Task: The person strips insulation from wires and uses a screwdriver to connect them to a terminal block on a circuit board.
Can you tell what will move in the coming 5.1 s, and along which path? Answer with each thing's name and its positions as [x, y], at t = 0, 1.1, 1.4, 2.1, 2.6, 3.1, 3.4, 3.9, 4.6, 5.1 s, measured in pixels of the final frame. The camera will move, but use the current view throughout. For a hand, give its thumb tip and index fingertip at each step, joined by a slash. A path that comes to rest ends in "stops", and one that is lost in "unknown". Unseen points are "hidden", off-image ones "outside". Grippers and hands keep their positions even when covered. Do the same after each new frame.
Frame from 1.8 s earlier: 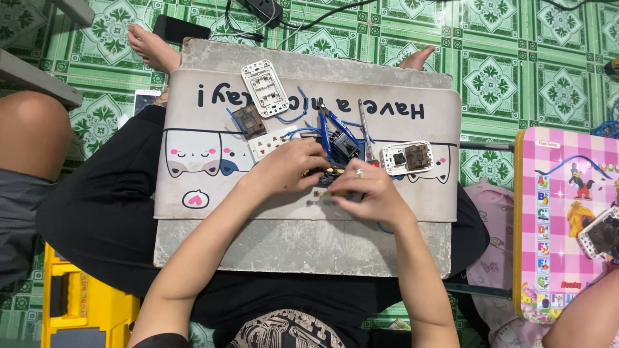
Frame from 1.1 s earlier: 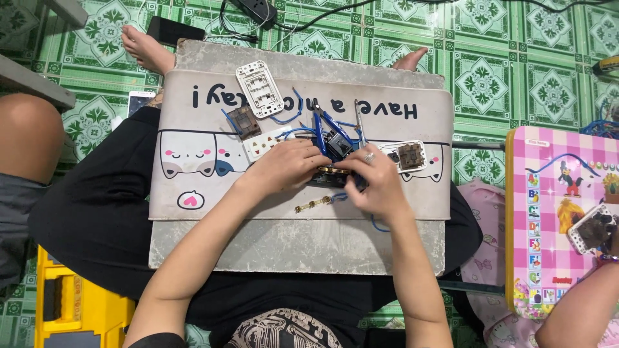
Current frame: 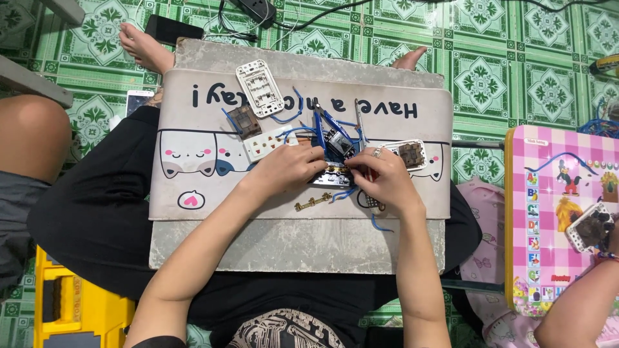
left hand: [317, 167]/[319, 167] [319, 172]/[321, 167] [317, 169]/[321, 169] [317, 169]/[328, 159] [328, 163]/[337, 154] [333, 161]/[336, 140] [331, 158]/[337, 148] [330, 161]/[334, 146] [328, 150]/[336, 164] [337, 169]/[341, 153]
right hand: [353, 172]/[347, 165] [351, 172]/[349, 168] [352, 170]/[346, 169] [358, 167]/[352, 161] [363, 164]/[364, 158] [346, 178]/[355, 182] [337, 184]/[347, 185] [350, 160]/[353, 152] [343, 171]/[348, 163] [344, 169]/[350, 160]

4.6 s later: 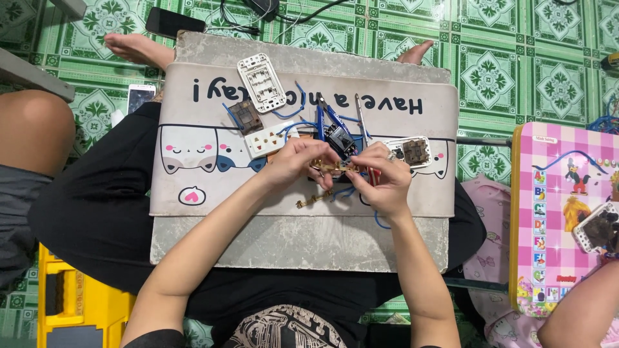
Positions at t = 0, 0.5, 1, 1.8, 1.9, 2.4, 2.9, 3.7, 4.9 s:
brass contact strip: [335, 168] [337, 158] [336, 160] [341, 162] [342, 163] [342, 165] [337, 157] [351, 130] [351, 130]
left hand: [330, 147]/[339, 161] [340, 165]/[343, 150] [337, 164]/[342, 152] [343, 167]/[346, 161] [342, 168]/[344, 162] [345, 170]/[346, 165] [341, 160]/[341, 150] [323, 146]/[331, 141] [334, 199]/[330, 196]
right hand: [345, 168]/[350, 160] [346, 166]/[352, 156] [351, 158]/[359, 151] [352, 156]/[359, 153] [353, 157]/[361, 156] [352, 157]/[360, 157] [348, 157]/[364, 139] [376, 138]/[382, 132] [362, 143]/[362, 141]

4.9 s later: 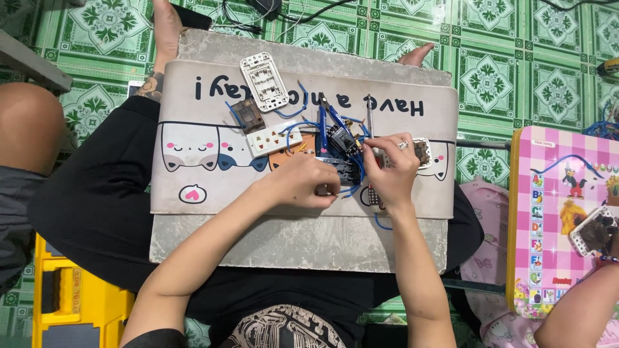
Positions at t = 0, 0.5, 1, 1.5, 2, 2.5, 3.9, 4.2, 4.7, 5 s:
brass contact strip: [322, 191] [344, 163] [349, 154] [350, 147] [350, 149] [353, 148] [352, 161] [351, 164] [355, 152] [366, 146]
left hand: [336, 199]/[332, 196] [339, 161]/[345, 159] [337, 156]/[342, 146] [333, 152]/[337, 133] [334, 153]/[335, 134] [334, 153]/[334, 136] [343, 162]/[343, 155] [343, 164]/[344, 160] [338, 157]/[338, 137] [338, 185]/[332, 166]
right hand: [364, 144]/[364, 142] [341, 172]/[344, 162] [355, 157]/[359, 150] [366, 151]/[372, 143] [363, 153]/[370, 147] [365, 154]/[373, 149] [349, 169]/[357, 155] [346, 167]/[353, 159] [364, 156]/[368, 148] [374, 149]/[377, 143]

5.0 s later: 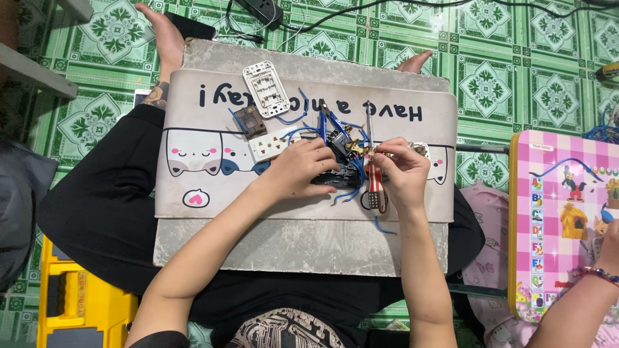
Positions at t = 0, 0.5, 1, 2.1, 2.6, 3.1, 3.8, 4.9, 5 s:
brass contact strip: [365, 150] [364, 152] [367, 163] [345, 165] [347, 162] [348, 162] [343, 168] [352, 180] [353, 179]
black plastic socket base: [338, 176] [335, 176] [345, 158] [347, 157] [346, 157] [346, 156] [344, 160] [352, 176] [353, 175]
left hand: [339, 189]/[333, 170] [329, 191]/[332, 167] [336, 171]/[338, 142] [339, 171]/[342, 146] [341, 170]/[340, 145] [342, 173]/[338, 153] [342, 177]/[344, 158] [337, 179]/[336, 170] [336, 177]/[335, 169]
right hand: [373, 153]/[377, 147] [374, 156]/[381, 148] [374, 169]/[386, 162] [354, 169]/[365, 164] [354, 167]/[364, 158] [369, 163]/[377, 149] [340, 172]/[337, 175] [398, 146]/[395, 145] [399, 145]/[395, 144]

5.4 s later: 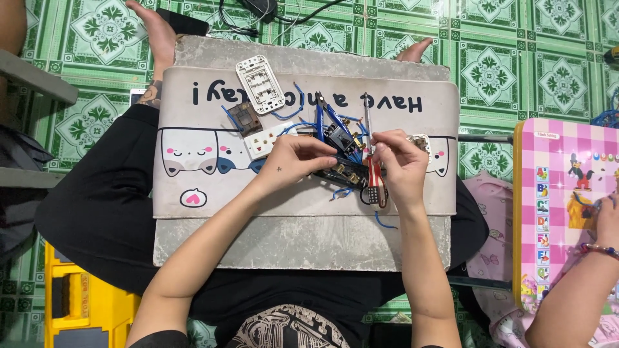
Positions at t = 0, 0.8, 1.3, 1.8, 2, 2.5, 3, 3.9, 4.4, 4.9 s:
brass contact strip: [347, 174] [351, 179] [324, 141] [326, 141] [340, 158] [348, 168] [350, 176] [351, 177] [351, 179] [351, 174]
left hand: [335, 162]/[339, 150] [339, 169]/[344, 157] [318, 130]/[323, 129] [317, 134]/[319, 130] [333, 152]/[333, 145] [339, 174]/[342, 161] [340, 176]/[344, 171] [341, 173]/[344, 170] [340, 178]/[336, 175] [341, 172]/[340, 166]
right hand: [379, 143]/[373, 137] [352, 172]/[358, 159] [365, 196]/[365, 193] [315, 199]/[314, 199] [334, 166]/[348, 160] [339, 168]/[341, 162] [340, 174]/[343, 171] [340, 175]/[342, 173] [339, 179]/[343, 177] [340, 171]/[342, 168]

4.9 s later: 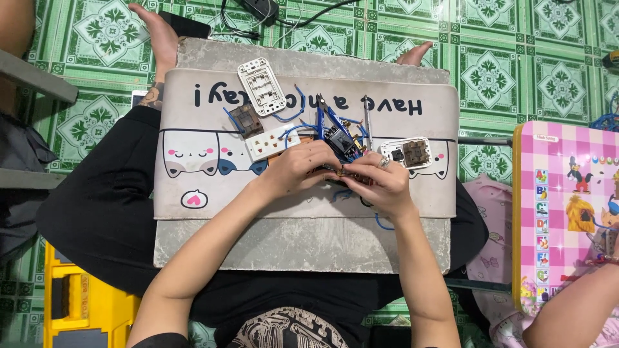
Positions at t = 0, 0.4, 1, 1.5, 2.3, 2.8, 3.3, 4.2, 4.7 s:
brass contact strip: [352, 176] [357, 159] [356, 154] [358, 156] [355, 163] stops
left hand: [342, 174]/[341, 168] [319, 196]/[313, 190] [312, 201]/[315, 199] [334, 181]/[336, 179] [338, 160]/[342, 154] stops
right hand: [341, 173]/[343, 170] [355, 155]/[353, 154] [357, 154]/[353, 150] [354, 155]/[353, 151] [345, 160]/[348, 153] [344, 161]/[345, 153] stops

